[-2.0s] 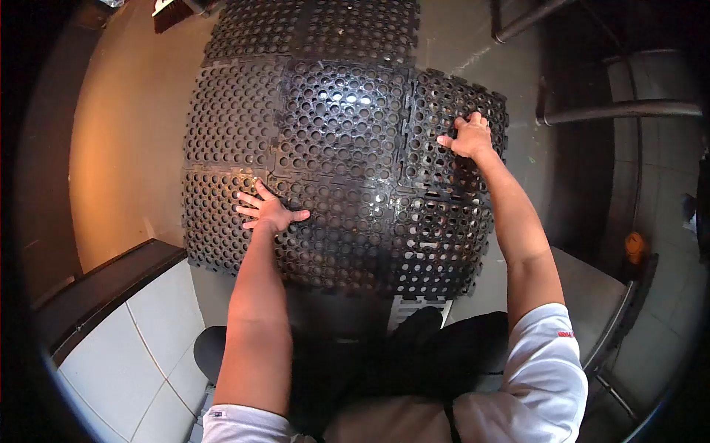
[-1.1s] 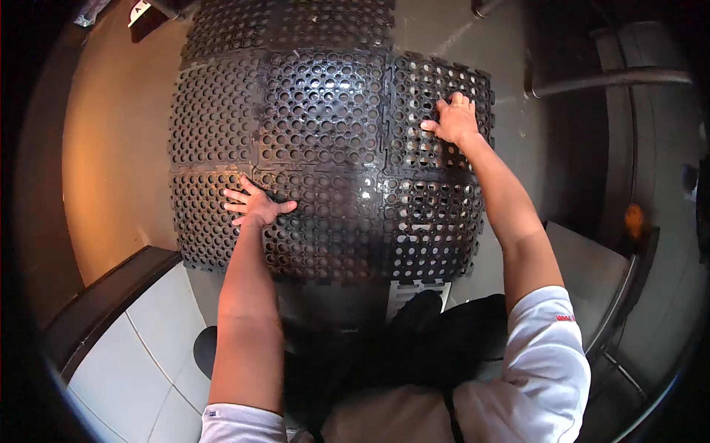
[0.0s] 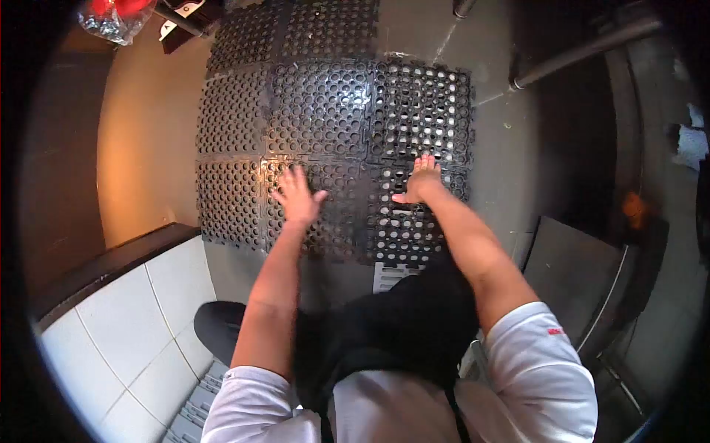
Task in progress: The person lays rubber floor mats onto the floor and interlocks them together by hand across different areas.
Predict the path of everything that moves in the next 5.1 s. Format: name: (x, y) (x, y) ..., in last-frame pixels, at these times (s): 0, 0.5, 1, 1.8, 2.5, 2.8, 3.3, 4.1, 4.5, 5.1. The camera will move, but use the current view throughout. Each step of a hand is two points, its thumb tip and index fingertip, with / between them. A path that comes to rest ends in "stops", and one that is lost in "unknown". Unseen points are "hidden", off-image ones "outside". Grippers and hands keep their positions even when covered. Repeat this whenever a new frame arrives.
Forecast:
black perforated rubber tile: hidden hidden hidden hidden hidden hidden hidden hidden (660, 279) (650, 266)
left hand: (322, 192)/(296, 167) (387, 182)/(378, 152) (385, 182)/(379, 151) (401, 99)/(373, 67) (413, 50)/(396, 21) (426, 78)/(427, 42) (366, 13)/(339, 2) (414, 104)/(412, 72) (424, 128)/(423, 100) (329, 72)/(323, 51)
right hand: (393, 197)/(419, 159) (394, 193)/(404, 163) (412, 178)/(441, 155) (411, 182)/(439, 159) (445, 177)/(454, 170) (474, 254)/(465, 254) (454, 241)/(468, 226) (437, 271)/(461, 254) (620, 294)/(631, 303) (634, 277)/(639, 290)

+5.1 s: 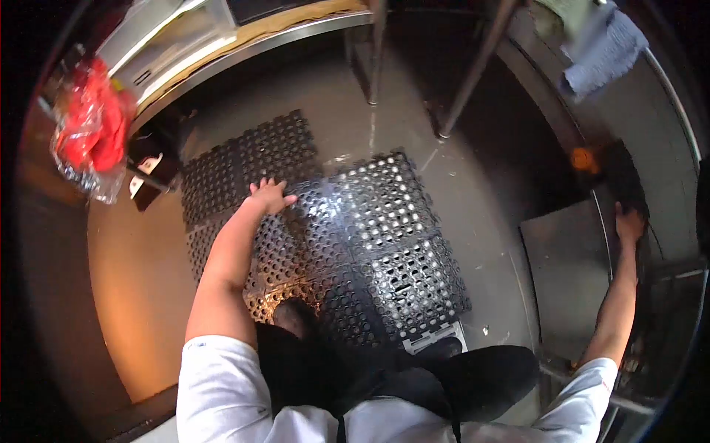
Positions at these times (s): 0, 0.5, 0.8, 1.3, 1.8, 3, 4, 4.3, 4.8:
large black interlocked rubber mat: (297, 238) (297, 238) (297, 238) (297, 238) (297, 238) (283, 267) (290, 241) stops
black perforated rubber tile: (625, 183) (619, 178) (627, 186) (613, 171) (407, 163) (356, 217) (364, 189) (343, 173) (342, 140)
left hand: (295, 199)/(283, 183) (291, 197)/(281, 184) (303, 209)/(293, 195) (334, 219)/(324, 205) (384, 280)/(361, 252) (325, 356)/(327, 363) (366, 289)/(313, 292) stops
right hand: (618, 203)/(630, 207) (620, 216)/(633, 216) (623, 202)/(633, 209) (638, 193)/(638, 188) (463, 185)/(462, 173) (382, 250)/(386, 239) (390, 228)/(385, 213) (372, 196)/(365, 185) (364, 175)/(371, 153)

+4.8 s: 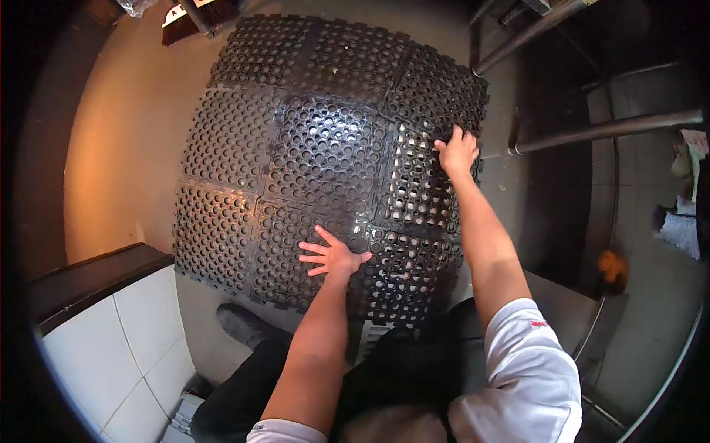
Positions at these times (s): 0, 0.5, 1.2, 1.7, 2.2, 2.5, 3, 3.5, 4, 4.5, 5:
black perforated rubber tile: (424, 179) (424, 179) (435, 198) (433, 189) (431, 183) (428, 183) stops
black perforated rubber tile: (437, 94) (446, 100) (446, 100) (446, 100) (446, 100) (446, 100) (446, 100) (445, 93) (446, 90) (449, 91) (450, 101)
left hand: (370, 255)/(313, 229) (369, 257)/(314, 228) (220, 280)/(232, 285) (226, 280)/(234, 281) (224, 278)/(234, 280) (229, 282)/(237, 286) (305, 242)/(263, 222) (358, 205)/(304, 173) stops
right hand: (437, 144)/(457, 127) (453, 273)/(460, 274) (445, 292)/(452, 297) (447, 294)/(447, 296) (445, 295)/(443, 298) (444, 296)/(445, 298) (452, 265)/(466, 259) (423, 103)/(442, 100) (430, 94)/(450, 83) (437, 99)/(454, 89) (468, 256)/(476, 261)

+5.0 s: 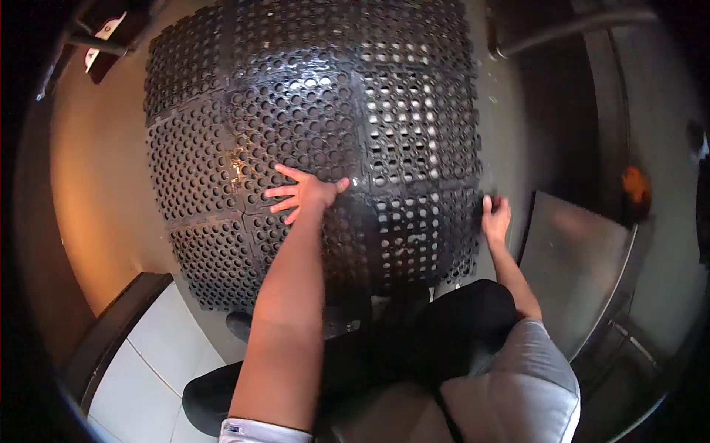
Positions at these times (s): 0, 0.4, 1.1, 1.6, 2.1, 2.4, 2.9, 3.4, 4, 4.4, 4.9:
left hand: (346, 183)/(275, 168) (339, 192)/(284, 175) (303, 216)/(273, 187) (330, 199)/(274, 165) (353, 176)/(287, 143) stops
right hand: (485, 198)/(495, 199) (462, 261)/(475, 259) (458, 265)/(475, 256) (466, 234)/(484, 217) (387, 36)/(410, 27) (388, 34)/(404, 20) (391, 32)/(409, 20) (389, 32)/(406, 19) (389, 33)/(405, 21) (385, 36)/(405, 17) (350, 251)/(387, 208)

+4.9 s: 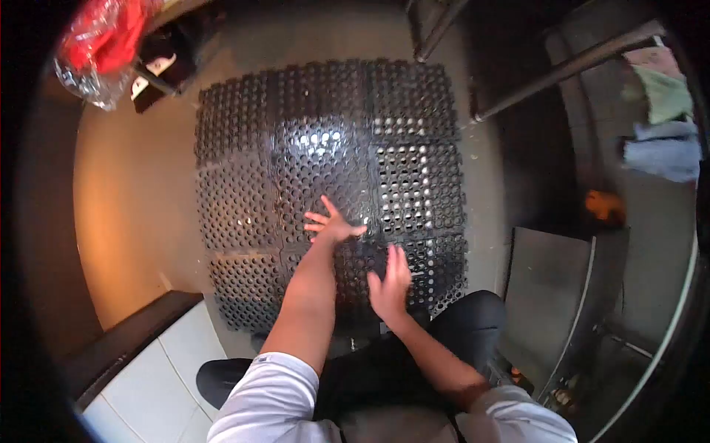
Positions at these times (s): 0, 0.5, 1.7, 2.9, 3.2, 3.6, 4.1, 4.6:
left hand: (367, 229)/(320, 198) (189, 293)/(167, 279) (122, 41)/(129, 72) outside outside outside (237, 5)/(219, 33) outside
right hand: (368, 274)/(393, 246) (597, 348)/(616, 315) (627, 365)/(596, 381) (535, 420)/(526, 414) (560, 363)/(546, 362) (657, 246)/(638, 254) (517, 425)/(504, 426) (624, 394)/(602, 396)

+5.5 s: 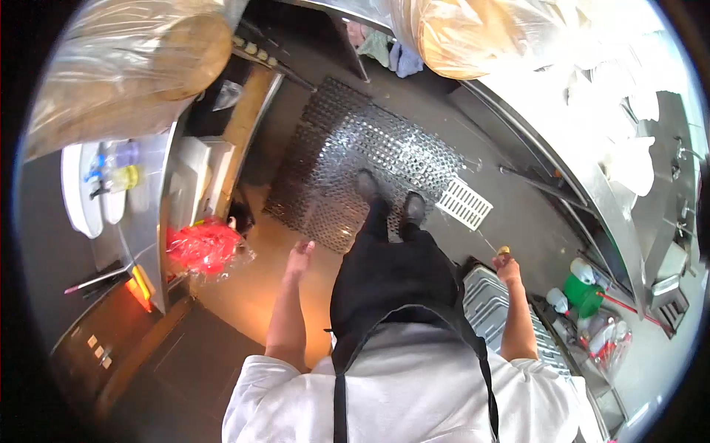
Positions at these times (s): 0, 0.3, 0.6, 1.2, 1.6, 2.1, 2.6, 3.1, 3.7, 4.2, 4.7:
large black interlocked rubber mat: (349, 179) (349, 179) (349, 179) (349, 179) (349, 179) (349, 179) (364, 174) stops
left hand: (312, 243)/(309, 241) (292, 236)/(283, 230) (281, 181)/(279, 177) (242, 218)/(240, 212) (263, 229)/(258, 223) (273, 182)/(264, 182) (282, 176)/(274, 168) (282, 177)/(273, 169) (282, 183)/(273, 172) (281, 192)/(271, 183) (284, 193)/(273, 183)
right hand: (494, 259)/(502, 256) (481, 243)/(484, 237) (433, 307)/(431, 307) (339, 246)/(349, 242) (304, 277)/(310, 277) (339, 250)/(355, 247) (357, 248)/(373, 246) (356, 248)/(372, 246) (356, 248)/(373, 246) (392, 254)/(400, 261) (386, 250)/(401, 259)

